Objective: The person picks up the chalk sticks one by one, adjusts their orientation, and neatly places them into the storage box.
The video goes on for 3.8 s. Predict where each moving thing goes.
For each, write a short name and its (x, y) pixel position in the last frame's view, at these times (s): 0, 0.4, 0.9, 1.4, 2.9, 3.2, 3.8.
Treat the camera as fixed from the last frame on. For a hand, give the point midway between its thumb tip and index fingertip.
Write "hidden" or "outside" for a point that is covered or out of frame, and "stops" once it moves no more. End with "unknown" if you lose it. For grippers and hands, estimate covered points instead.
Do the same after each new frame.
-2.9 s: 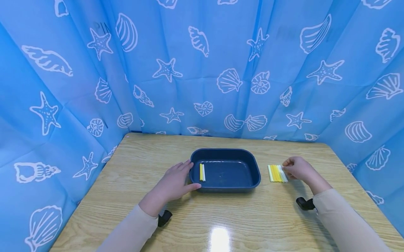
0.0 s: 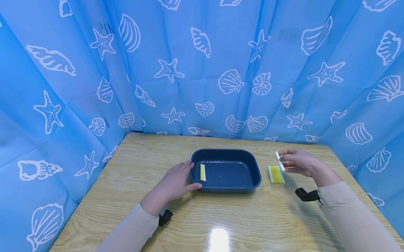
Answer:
white chalk stick: (280, 161) (270, 155) (254, 149) (239, 148) (213, 166) (211, 169) (207, 173)
right hand: (277, 159) (268, 152) (251, 146) (236, 145) (209, 163) (208, 168) (206, 170)

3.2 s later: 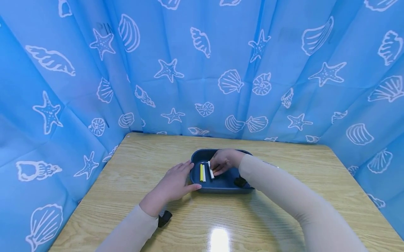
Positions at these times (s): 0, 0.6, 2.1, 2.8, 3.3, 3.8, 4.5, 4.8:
right hand: (207, 168) (206, 170) (233, 167) (249, 170) (269, 169) (281, 171) stops

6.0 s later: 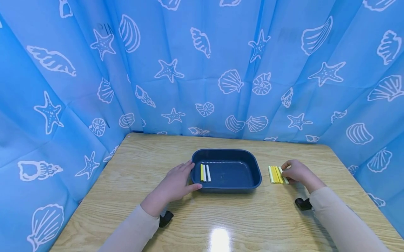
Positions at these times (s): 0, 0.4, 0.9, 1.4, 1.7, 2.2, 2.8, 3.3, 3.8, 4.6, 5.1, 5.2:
pale green chalk stick: (284, 175) (285, 174) (283, 169) (278, 163) (274, 161) (263, 157) (246, 150) (231, 153) (222, 159) (217, 165) (214, 169) (213, 169)
right hand: (283, 173) (284, 171) (282, 166) (276, 160) (272, 158) (260, 153) (244, 148) (229, 151) (220, 157) (214, 164) (211, 168) (211, 169)

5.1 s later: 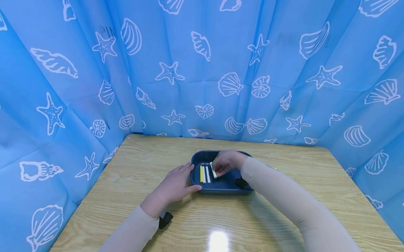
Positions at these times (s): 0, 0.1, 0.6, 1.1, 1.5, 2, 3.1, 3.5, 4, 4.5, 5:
right hand: (211, 170) (210, 170) (211, 168) (216, 163) (225, 163) (234, 168) (261, 173) (271, 172) (278, 172) stops

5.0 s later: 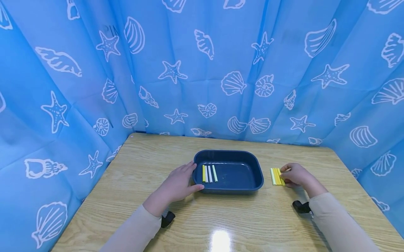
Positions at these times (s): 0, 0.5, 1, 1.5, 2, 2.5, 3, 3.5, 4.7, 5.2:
yellow chalk stick: (282, 176) (283, 177) (285, 178) (286, 174) (284, 166) (274, 159) (257, 155) (242, 155) (221, 167) (219, 171)
right hand: (281, 174) (282, 176) (283, 176) (286, 172) (281, 164) (271, 157) (254, 153) (239, 154) (218, 167) (216, 172)

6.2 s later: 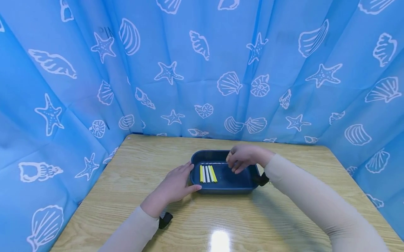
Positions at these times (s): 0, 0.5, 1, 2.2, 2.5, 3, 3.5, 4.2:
right hand: (226, 163) (239, 166) (251, 168) (274, 170) (277, 171) stops

